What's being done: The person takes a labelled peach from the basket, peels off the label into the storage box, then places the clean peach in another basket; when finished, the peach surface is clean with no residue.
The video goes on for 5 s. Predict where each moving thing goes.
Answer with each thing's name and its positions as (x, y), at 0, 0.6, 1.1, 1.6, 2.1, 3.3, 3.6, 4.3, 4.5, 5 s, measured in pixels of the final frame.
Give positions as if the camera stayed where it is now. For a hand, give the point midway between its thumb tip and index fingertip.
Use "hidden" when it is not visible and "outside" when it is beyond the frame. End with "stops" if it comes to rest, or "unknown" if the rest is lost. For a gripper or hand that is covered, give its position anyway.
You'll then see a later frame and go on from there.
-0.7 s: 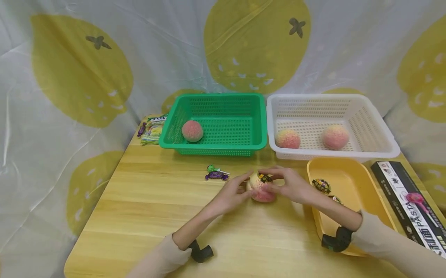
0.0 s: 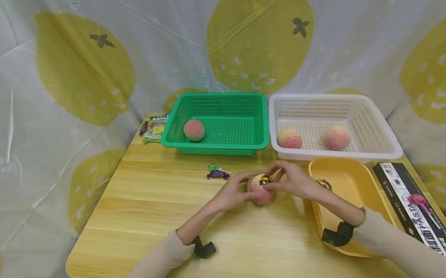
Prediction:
pink and yellow peach: (261, 189) (258, 189) (259, 188) (260, 188) (260, 188) (259, 187) (260, 188) (259, 187) (266, 186) (312, 136)
black and gold sticker label: (266, 181) (262, 185) (264, 182) (284, 165) (336, 173) (336, 185) stops
left hand: (257, 184) (256, 185) (256, 183) (256, 183) (257, 183) (257, 182) (256, 183) (257, 182) (265, 181) (311, 132)
right hand: (262, 182) (263, 179) (263, 176) (282, 161) (335, 168) (339, 173) (363, 150) (380, 121) (384, 126) (383, 129)

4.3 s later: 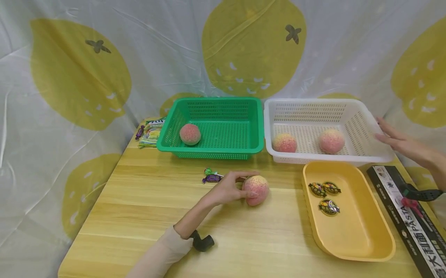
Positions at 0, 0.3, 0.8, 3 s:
pink and yellow peach: (255, 191) (262, 189) (307, 139) (325, 149)
left hand: (252, 185) (261, 184) (305, 135) unknown

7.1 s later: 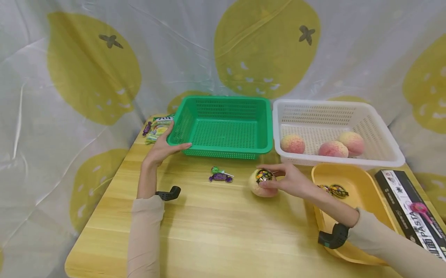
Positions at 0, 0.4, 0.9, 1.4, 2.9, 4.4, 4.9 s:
black and gold sticker label: (264, 177) (265, 178) (267, 179) (269, 179) (272, 180) (343, 240) (343, 240)
right hand: (254, 177) (258, 176) (265, 179) (267, 179) (269, 175) (336, 220) (357, 185)

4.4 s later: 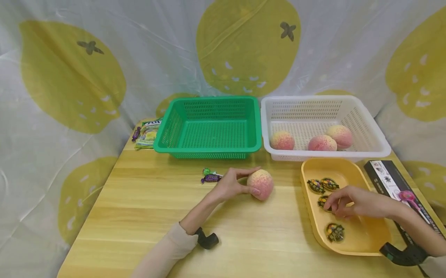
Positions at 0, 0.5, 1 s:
right hand: (328, 214) (347, 178) unknown

